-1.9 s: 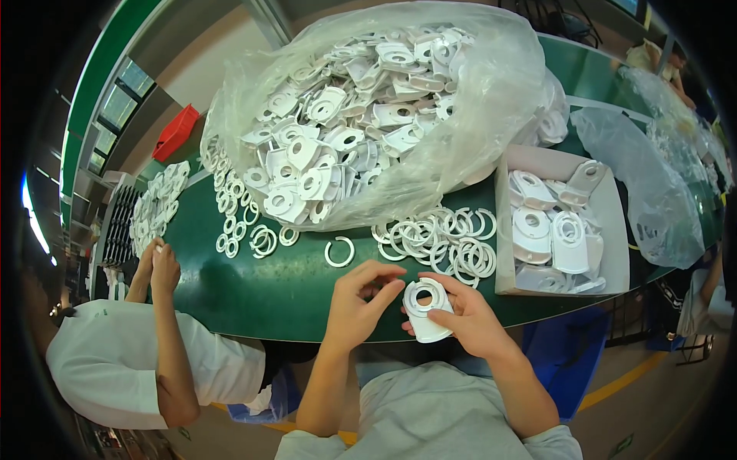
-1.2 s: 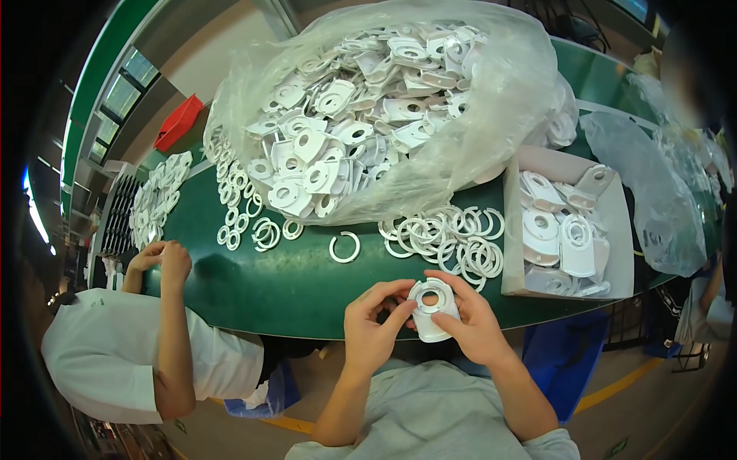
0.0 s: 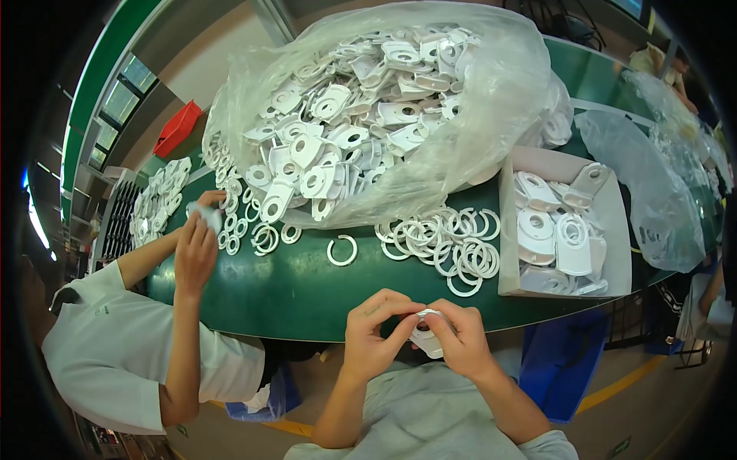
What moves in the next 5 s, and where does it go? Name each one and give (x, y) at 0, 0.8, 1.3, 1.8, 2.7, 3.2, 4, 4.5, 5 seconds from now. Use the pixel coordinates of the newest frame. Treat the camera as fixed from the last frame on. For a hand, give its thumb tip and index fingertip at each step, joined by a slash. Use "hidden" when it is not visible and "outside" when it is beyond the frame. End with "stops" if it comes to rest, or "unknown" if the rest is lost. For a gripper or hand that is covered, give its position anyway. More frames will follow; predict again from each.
white plastic housing: (427, 332) (417, 322) (427, 324) (429, 317) (591, 240) (590, 199) stops
white plastic housing: hidden hidden hidden hidden hidden hidden (329, 251) (360, 293) (459, 317)
left hand: (417, 318)/(420, 305) (420, 342)/(405, 326) (406, 322)/(410, 304) (434, 316)/(417, 287) (344, 284)/(336, 263) (336, 244)/(325, 228) (341, 282)/(323, 247) (369, 318)/(351, 285) (439, 336)/(438, 305)
right hand: (428, 316)/(422, 320) (431, 335)/(422, 320) (440, 315)/(429, 317) (446, 309)/(429, 301) (616, 226)/(607, 227) (680, 240)/(672, 240) (622, 170)/(626, 162) (630, 172)/(637, 159) (672, 240)/(664, 237)

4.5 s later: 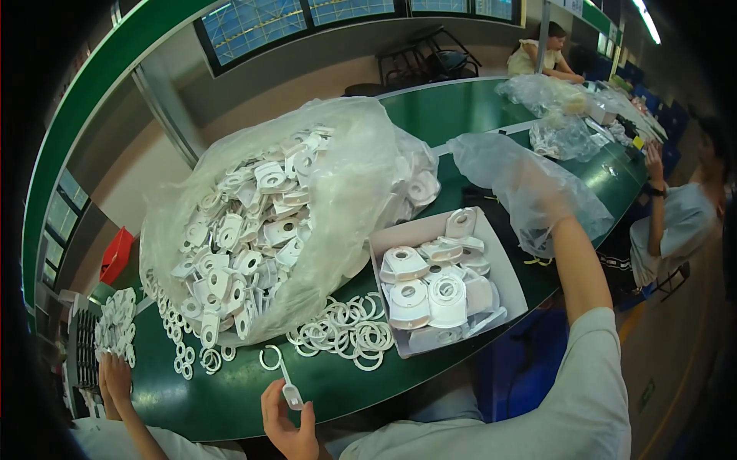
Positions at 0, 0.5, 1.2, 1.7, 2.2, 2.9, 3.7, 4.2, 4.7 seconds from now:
white plastic housing: (290, 389) (378, 385) (371, 401) (371, 408) (364, 394) (347, 390) (347, 390) stops
white C-shaped ring: (269, 358) (269, 358) (269, 358) (269, 358) (273, 368) (309, 382) (334, 380) (339, 380) (339, 384)
white round plastic insert: hidden (563, 232) (385, 394) (383, 396) (359, 382) (341, 381) (341, 380) (346, 381) (347, 383)
left hand: (305, 406)/(281, 384) (365, 405)/(357, 381) (360, 422)/(359, 397) (349, 430)/(349, 412) (282, 376)/(275, 371) (305, 382)/(303, 374) (331, 384)/(325, 378) (341, 388)/(328, 375) (343, 393)/(326, 375)
right hand: (513, 188)/(520, 170) (570, 232)/(562, 233) (401, 421)/(387, 401) (397, 411)/(383, 400) (371, 386)/(358, 378) (357, 392)/(337, 361) (360, 399)/(339, 358) stops

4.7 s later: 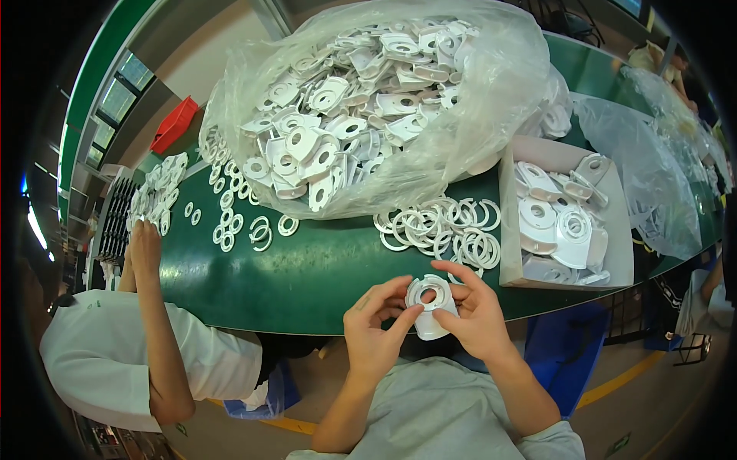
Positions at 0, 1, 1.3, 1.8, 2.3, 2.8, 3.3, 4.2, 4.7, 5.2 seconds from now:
white plastic housing: (432, 308) (439, 309) (434, 312) (426, 323) (432, 316) (463, 319) (593, 195) stops
white C-shaped ring: (430, 293) (427, 299) (424, 303) (419, 312) (423, 305) (458, 304) hidden hidden hidden hidden
white round plastic insert: (428, 296) (428, 301) (427, 302) (424, 304) (421, 306) (454, 307) hidden hidden hidden hidden
left hand: (420, 306)/(408, 279) (410, 304)/(410, 292) (415, 308)/(414, 289) (422, 318)/(413, 300) (404, 308)/(408, 285) (403, 308)/(409, 294) (410, 309)/(418, 301) (426, 291)/(429, 280) (413, 247)/(412, 237) (318, 182)/(325, 182)
right hand: (435, 315)/(434, 264) (437, 309)/(433, 292) (433, 304)/(426, 297) (435, 300)/(423, 311) (439, 314)/(421, 290) (477, 327)/(473, 281) (623, 219)/(617, 196) (625, 166)/(623, 160) (643, 173)/(639, 165) (633, 162)/(627, 157)

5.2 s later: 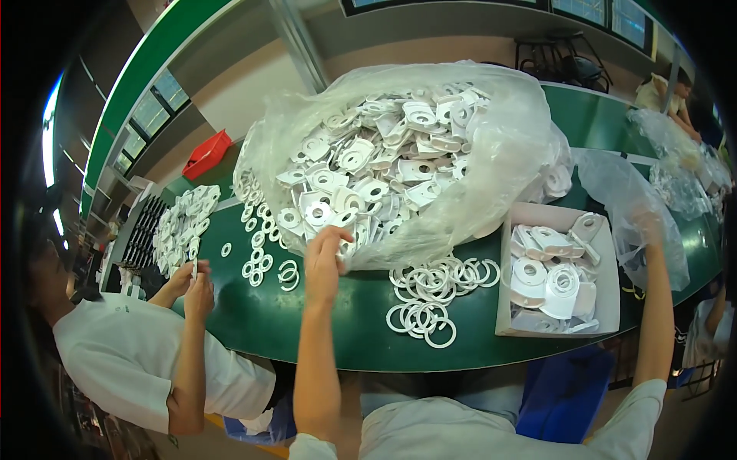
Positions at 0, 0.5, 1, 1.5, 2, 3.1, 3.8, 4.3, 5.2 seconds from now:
white plastic housing: (347, 246) (379, 283) (467, 367) (453, 366) (457, 354) (428, 363) (427, 364) (430, 371) (434, 369)
white C-shaped ring: hidden hidden hidden hidden (374, 331) (424, 347) (427, 349) (429, 358) (432, 355)
white round plastic insert: hidden (668, 264) (473, 351) (453, 356) (454, 341) (425, 348) (427, 350) (429, 358) (430, 356)
left hand: (344, 238)/(350, 238) (353, 273)/(355, 277) (448, 354)/(459, 342) (442, 359)/(447, 349) (367, 342)/(367, 334) (417, 374)/(423, 361) (413, 380)/(430, 365) (411, 389)/(431, 374) (417, 360)/(416, 347)
right hand: (634, 209)/(629, 205) (674, 262)/(668, 259) (482, 377)/(483, 359) (456, 367)/(456, 339) (458, 345)/(446, 332) (447, 347)/(424, 341) (442, 355)/(421, 347) (442, 363)/(423, 357) (435, 366)/(425, 349)

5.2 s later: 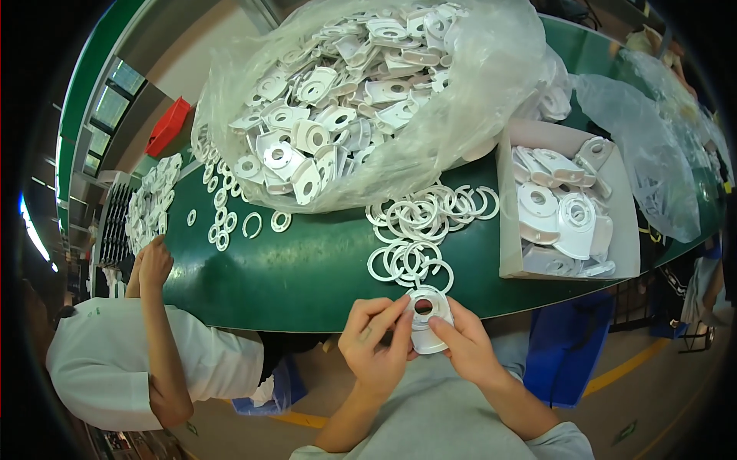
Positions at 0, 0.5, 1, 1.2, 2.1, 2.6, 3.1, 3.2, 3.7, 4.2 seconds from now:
white plastic housing: (430, 320) (428, 323) (429, 330) (433, 334) (427, 340) (428, 333) (612, 227) (619, 202) (603, 203) (603, 203)
white plastic housing: hidden hidden hidden hidden hidden hidden hidden hidden (384, 119) (319, 146)
white C-shaped ring: (426, 305) (422, 307) (424, 317) (430, 324) (426, 332) (420, 321) (610, 213) (614, 188) hidden hidden
white round plastic insert: (424, 306) (420, 309) (423, 320) (430, 327) (423, 324) (419, 322) (610, 213) (614, 188) hidden hidden
left hand: (409, 312)/(406, 297) (400, 308)/(398, 298) (404, 322)/(401, 303) (411, 331)/(412, 312) (407, 335)/(409, 319) (422, 335)/(416, 303) (373, 290)/(380, 286) (387, 282)/(390, 277) (384, 130)/(377, 110) (308, 162)/(299, 185)
right hand: (431, 318)/(417, 298) (426, 328)/(415, 298) (428, 338)/(414, 314) (429, 341)/(417, 316) (424, 334)/(414, 336) (450, 303)/(418, 320) (622, 219)/(614, 209) (627, 194)/(614, 185) (672, 202)/(664, 195) (617, 143)/(617, 137)

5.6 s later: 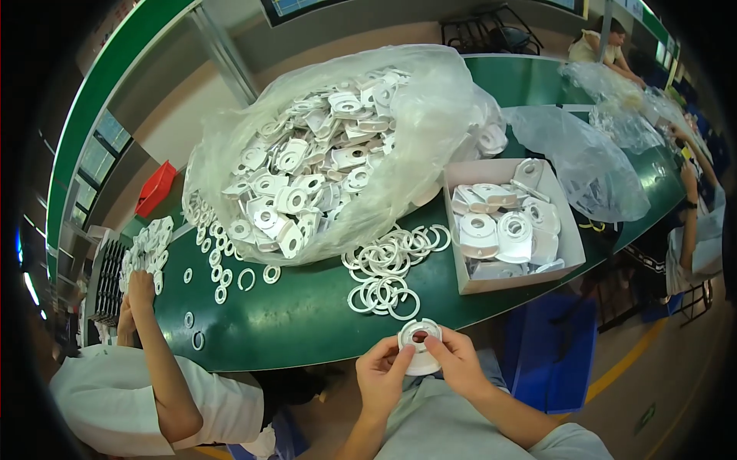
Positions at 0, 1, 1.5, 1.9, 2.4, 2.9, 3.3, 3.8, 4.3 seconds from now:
white plastic housing: (420, 347) (416, 328) (412, 317) (413, 312) (410, 312) (409, 314) (410, 317) (416, 325) (405, 327)
white C-shaped ring: hidden (333, 273) (338, 277) (361, 314) (403, 300) (404, 302) (405, 306) (411, 316) (403, 316)
left hand: (407, 348)/(407, 340) (335, 264)/(336, 257) (329, 272)/(331, 264) (343, 312)/(344, 307) (389, 308)/(386, 302) (386, 303)/(382, 294) (385, 309)/(382, 298) (396, 324)/(398, 311) (386, 322)/(384, 308)
right hand: (425, 340)/(411, 332) (423, 307)/(402, 313) (418, 297)/(398, 302) (423, 288)/(399, 296) (427, 288)/(401, 289) (411, 311)/(397, 293) (410, 324)/(398, 291) (408, 332)/(400, 304) (408, 319)/(391, 314)

